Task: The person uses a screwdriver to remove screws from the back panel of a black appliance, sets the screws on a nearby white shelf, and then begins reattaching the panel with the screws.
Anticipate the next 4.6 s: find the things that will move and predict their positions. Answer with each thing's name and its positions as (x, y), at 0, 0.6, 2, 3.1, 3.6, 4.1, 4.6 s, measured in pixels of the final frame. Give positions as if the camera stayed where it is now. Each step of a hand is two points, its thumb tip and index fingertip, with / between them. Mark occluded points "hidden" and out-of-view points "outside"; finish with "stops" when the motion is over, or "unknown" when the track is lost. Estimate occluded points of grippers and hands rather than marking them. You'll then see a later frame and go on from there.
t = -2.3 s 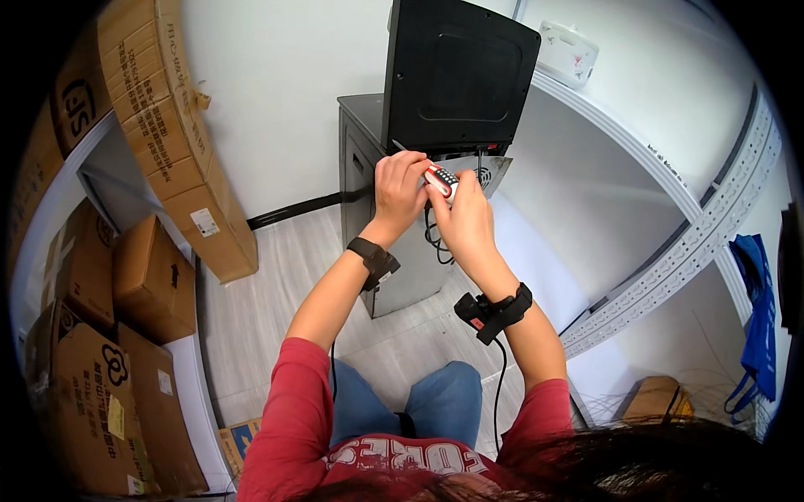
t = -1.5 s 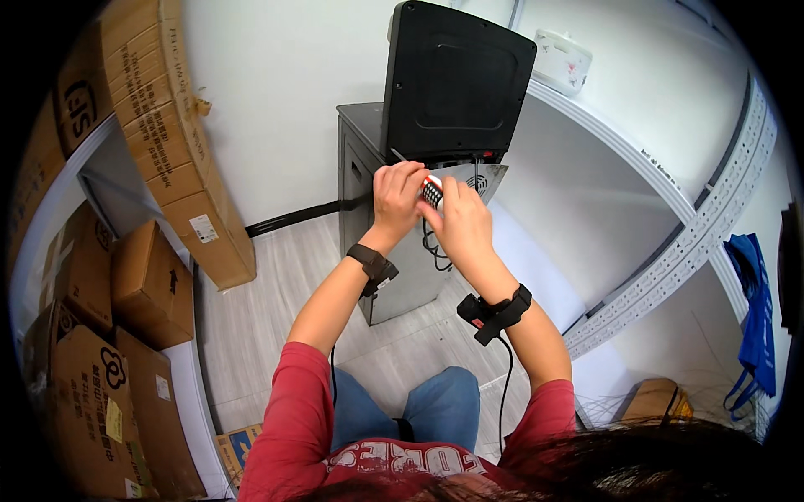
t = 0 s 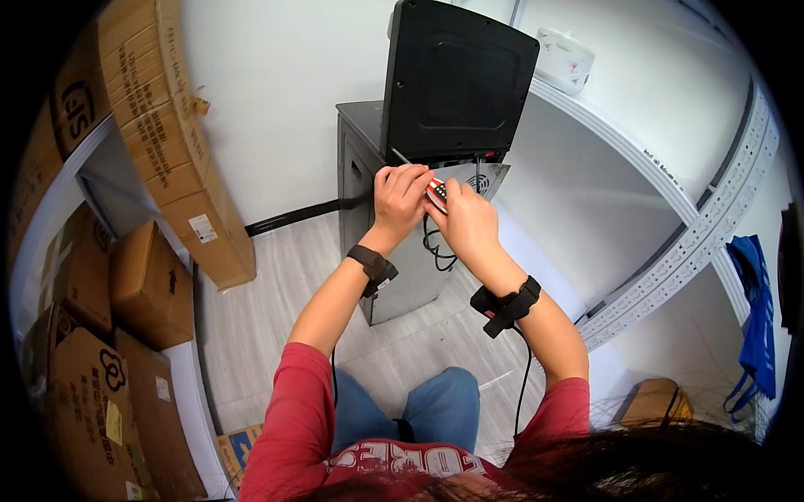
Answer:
red and white flag-pattern screwdriver: (431, 186) (432, 186) (429, 183) (421, 182) (421, 179) (421, 178) (422, 169)
left hand: (425, 188)/(430, 173) (426, 189)/(433, 173) (424, 188)/(429, 166) (415, 180)/(395, 142) (397, 157)/(380, 132) stops
right hand: (425, 205)/(449, 197) (428, 204)/(451, 197) (423, 207)/(449, 188) (425, 205)/(447, 188) (425, 203)/(440, 187) (426, 206)/(445, 180) (424, 177)/(448, 180)

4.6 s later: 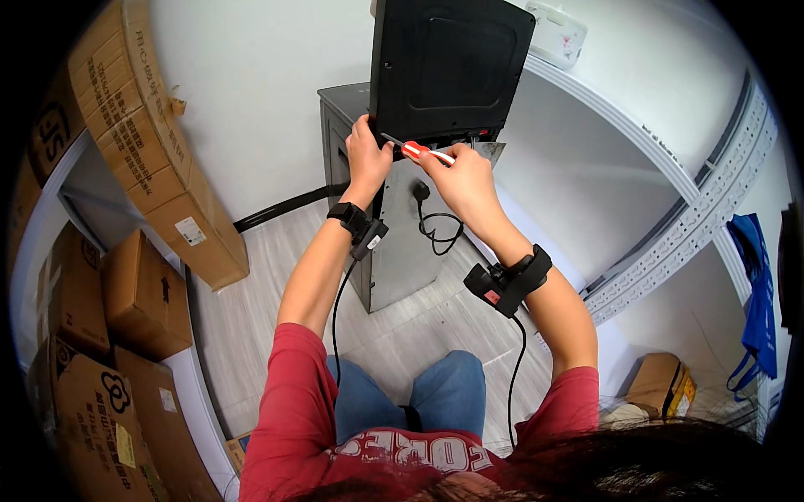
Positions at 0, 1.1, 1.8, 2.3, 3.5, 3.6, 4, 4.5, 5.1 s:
left hand: (388, 141)/(370, 117) (387, 139)/(369, 116) (385, 121)/(371, 106) stops
right hand: (418, 161)/(444, 163) (426, 180)/(432, 164) (427, 185)/(439, 157) (415, 181)/(438, 171) (419, 182)/(444, 160) (420, 194)/(441, 156) (416, 174)/(439, 165) (427, 191)/(431, 169) (422, 191)/(445, 162)

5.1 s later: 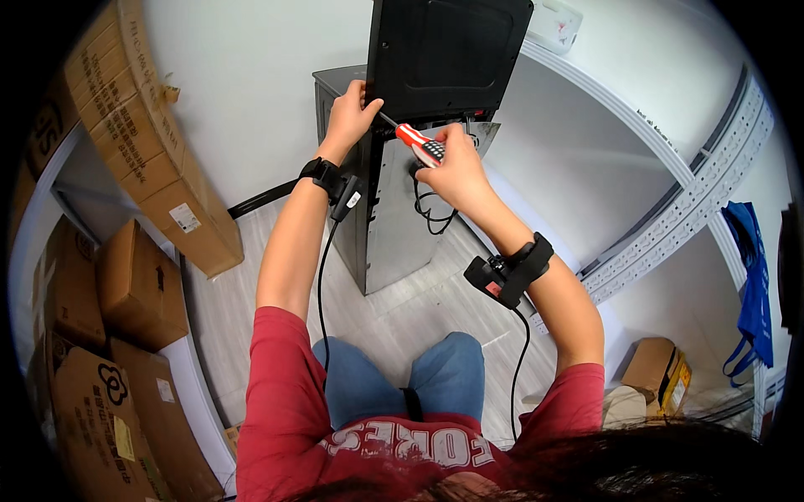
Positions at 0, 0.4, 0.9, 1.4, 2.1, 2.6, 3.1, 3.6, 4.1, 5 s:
right hand: (420, 168)/(443, 140) (413, 144)/(440, 135) (424, 147)/(452, 139) (428, 140)/(454, 139) (430, 140)/(450, 147) (418, 155)/(445, 137) (422, 144)/(453, 139) (424, 144)/(452, 137) (425, 135)/(449, 140) (416, 146)/(447, 137)

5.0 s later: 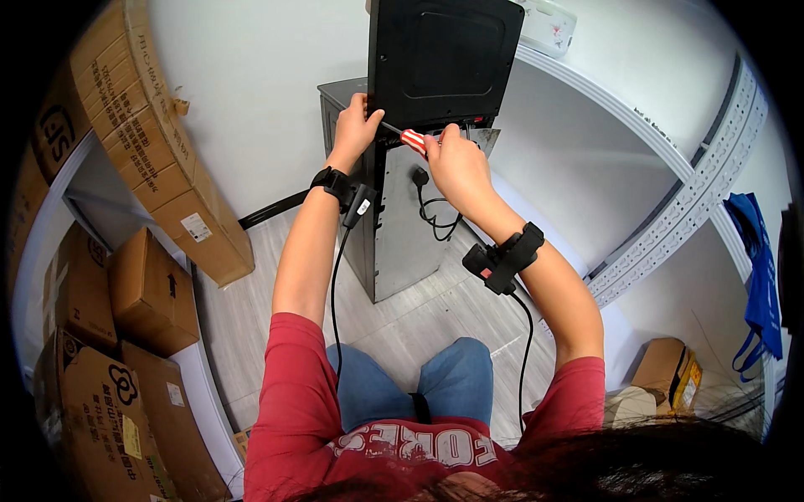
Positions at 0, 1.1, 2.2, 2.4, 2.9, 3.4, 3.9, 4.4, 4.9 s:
red and white flag-pattern screwdriver: (413, 141) (432, 148) (610, 120) (641, 121) (655, 133) (646, 132) (644, 134) stops
small metal screw: hidden (393, 123) (592, 75) (625, 80) hidden hidden hidden hidden hidden
left hand: (381, 109)/(368, 97) (381, 110)/(369, 98) (591, 86)/(590, 79) (639, 100)/(638, 92) (633, 130)/(633, 124) (632, 134)/(633, 129) (622, 129)/(621, 120) (619, 129)/(620, 124) (629, 130)/(633, 126)
right hand: (416, 152)/(446, 143) (436, 165)/(462, 170) (605, 133)/(612, 138) (638, 134)/(644, 135) (652, 144)/(652, 142) (646, 142)/(644, 142) (642, 143)/(641, 143) (641, 142)/(642, 146) (642, 147)/(645, 149)

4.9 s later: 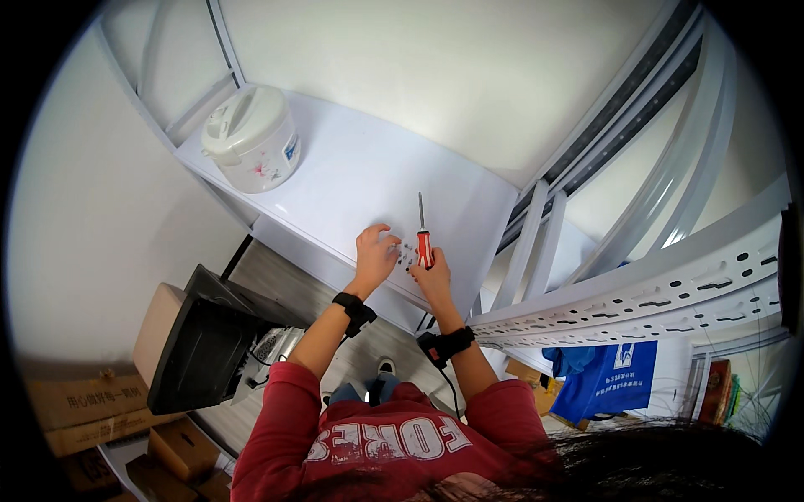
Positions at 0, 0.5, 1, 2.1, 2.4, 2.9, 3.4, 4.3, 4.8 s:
red and white flag-pattern screwdriver: (423, 237) (436, 241) (442, 244) (426, 256) (428, 256) stops
left hand: (392, 251)/(396, 243) (400, 250)/(404, 243) (403, 247)/(403, 243) (392, 258)/(394, 252) (401, 268)/(405, 265) (410, 264)/(415, 261) (413, 269)/(415, 261) (413, 264)/(412, 258) (411, 260)/(411, 259)
right hand: (412, 267)/(422, 255) (422, 269)/(432, 257) (426, 270)/(438, 260) (418, 286)/(425, 272) (420, 286)/(428, 275) (421, 285)/(429, 270) stops

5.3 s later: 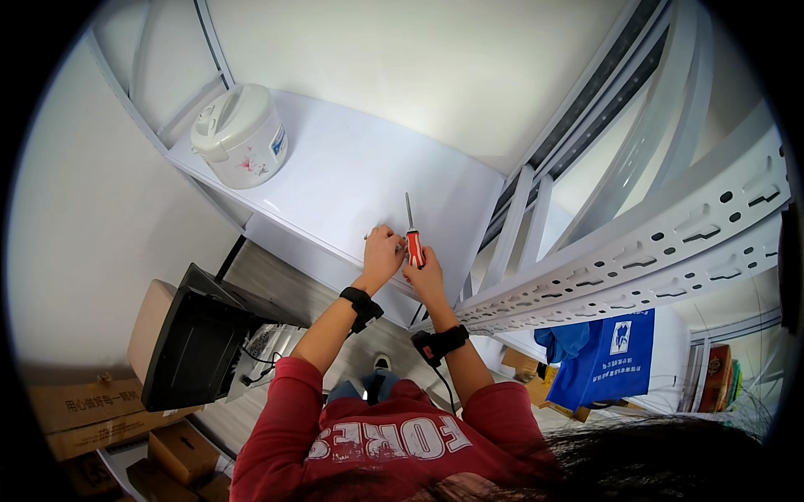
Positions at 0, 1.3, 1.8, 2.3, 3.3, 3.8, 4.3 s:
red and white flag-pattern screwdriver: (412, 237) (275, 339) (255, 400) (251, 416) (253, 408) (260, 408) (263, 367)
small metal screw: (401, 243) (233, 317) (215, 379) (214, 396) (216, 394) (229, 390) (234, 355)
left hand: (400, 249)/(401, 244) (231, 317)/(230, 313) (214, 381)/(213, 377) (210, 396)/(210, 394) (215, 394)/(214, 391) (235, 389)/(229, 382) (246, 359)/(233, 348)
right hand: (406, 266)/(413, 255) (296, 363)/(293, 345) (277, 420)/(272, 402) (274, 434)/(268, 418) (274, 430)/(273, 414) (277, 423)/(279, 413) (278, 377)/(277, 369)

